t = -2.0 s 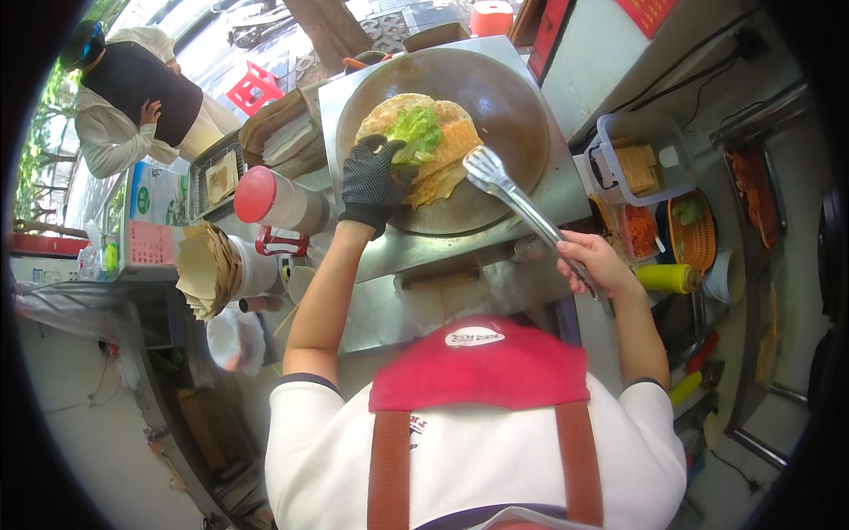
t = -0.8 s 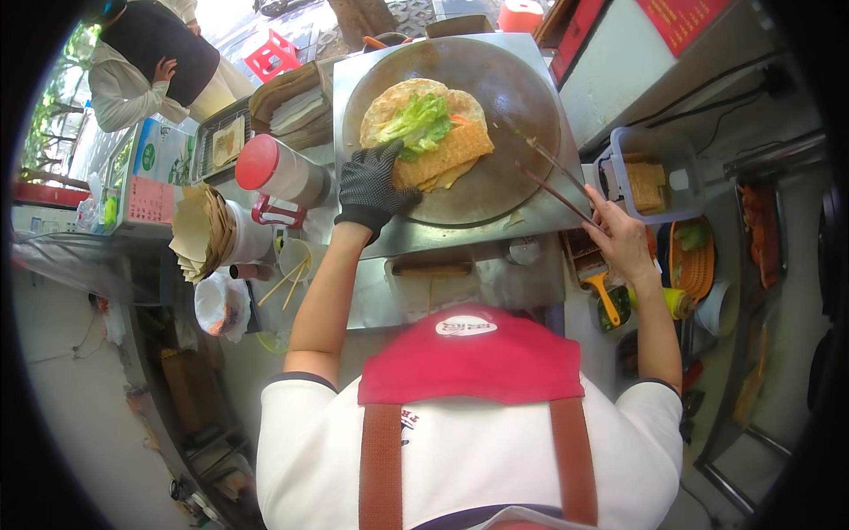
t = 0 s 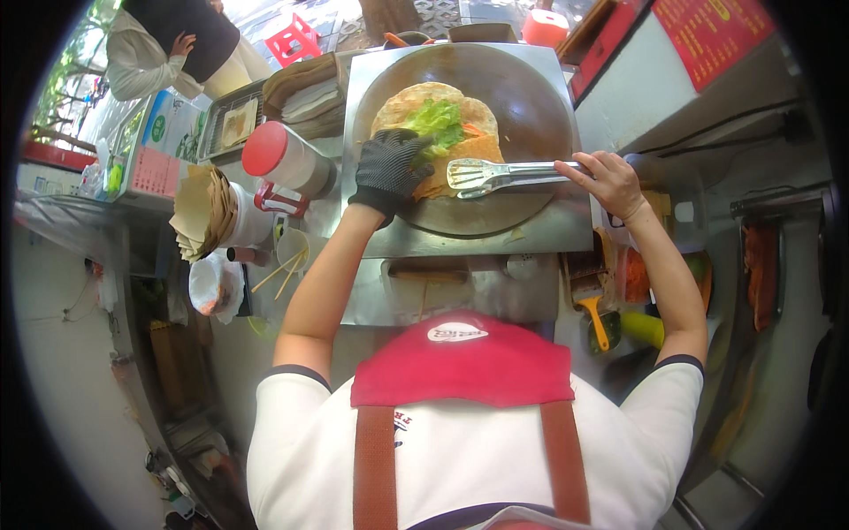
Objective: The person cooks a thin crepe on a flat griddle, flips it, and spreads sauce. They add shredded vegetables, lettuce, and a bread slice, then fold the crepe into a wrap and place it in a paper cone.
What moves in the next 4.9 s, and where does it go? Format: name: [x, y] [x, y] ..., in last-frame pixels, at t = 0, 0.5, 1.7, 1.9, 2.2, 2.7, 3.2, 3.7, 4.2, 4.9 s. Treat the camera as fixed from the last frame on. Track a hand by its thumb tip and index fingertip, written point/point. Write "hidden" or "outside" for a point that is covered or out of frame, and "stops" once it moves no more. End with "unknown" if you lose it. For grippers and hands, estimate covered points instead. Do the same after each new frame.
metal tongs: [517, 174] [502, 155] [487, 122] [510, 115] [481, 77] [481, 128] [482, 116] [491, 138] [516, 132] [501, 163]
crepe with lettuce and fillings: [435, 139] [435, 134] [437, 134] [437, 135] [439, 135] [435, 137] [437, 136] [442, 147] [445, 149] [444, 160]
left hand: [430, 169]/[428, 142] [427, 164]/[425, 153] [411, 138]/[411, 130] [409, 140]/[408, 132] [410, 147]/[409, 132] [408, 173]/[413, 158] [407, 172]/[416, 157] [412, 155]/[421, 141] [420, 142]/[419, 139] [434, 193]/[429, 148]
right hand: [586, 173]/[560, 160] [573, 148]/[543, 133] [541, 114]/[525, 111] [565, 109]/[545, 102] [529, 92]/[511, 77] [535, 126]/[519, 122] [536, 121]/[517, 105] [549, 146]/[529, 128] [576, 156]/[557, 124] [556, 187]/[542, 159]

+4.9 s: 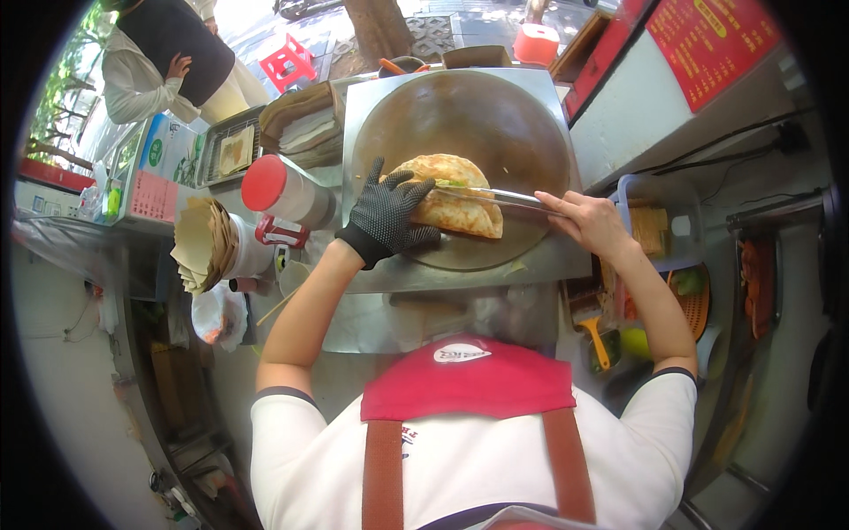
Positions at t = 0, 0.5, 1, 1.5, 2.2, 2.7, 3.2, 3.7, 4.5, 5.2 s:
metal tongs: [501, 197] [534, 212] [516, 204] [530, 183] [543, 189] [477, 255] [484, 247] [455, 241] [468, 260] [428, 223]
crepe with lettuce and fillings: [446, 196] [447, 200] [444, 192] [451, 181] [443, 180] [447, 188] [430, 198] [431, 198] [438, 197] [369, 178]
left hand: [437, 229]/[430, 184] [429, 217]/[430, 194] [426, 209]/[430, 188] [439, 185]/[455, 127] [444, 202]/[443, 149] [456, 227]/[438, 159] [432, 230]/[413, 161] [430, 239]/[412, 179] [430, 180]/[432, 161] [351, 159]/[345, 133]
right hand: [556, 219]/[542, 192] [580, 244]/[569, 198] [579, 228]/[565, 197] [579, 195]/[561, 174] [573, 247]/[564, 229] [486, 295]/[482, 304] [491, 294]/[486, 302] [467, 275]/[459, 278] [485, 297]/[475, 293] [469, 270]/[457, 252]

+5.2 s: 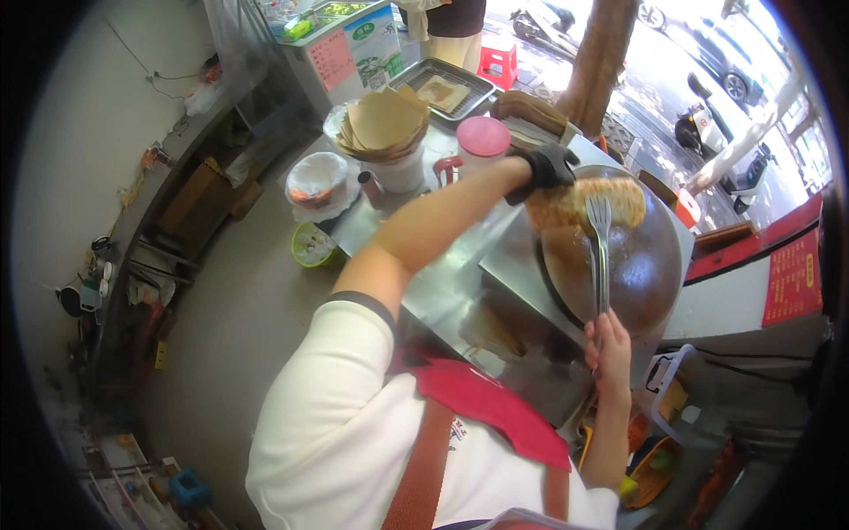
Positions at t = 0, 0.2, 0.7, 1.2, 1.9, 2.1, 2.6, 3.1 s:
metal tongs: [601, 265] [535, 176] [433, 126] [429, 132] [408, 122] [406, 136] [546, 506] hidden
crepe with lettuce and fillings: [586, 205] [504, 114] [405, 104] [399, 108] stops
left hand: [569, 183]/[573, 163] [481, 107]/[492, 88] [395, 124]/[401, 110] [396, 150]/[402, 146] [386, 154]/[394, 154] [377, 148]/[386, 148] [396, 258]/[395, 261] [415, 313]/[421, 309]
right hand: [604, 314]/[597, 298] [548, 224]/[542, 206] [449, 148]/[454, 137] [440, 152]/[453, 145] [416, 161]/[435, 136] [411, 175]/[430, 146] [516, 481]/[521, 502] [496, 404]/[520, 396]

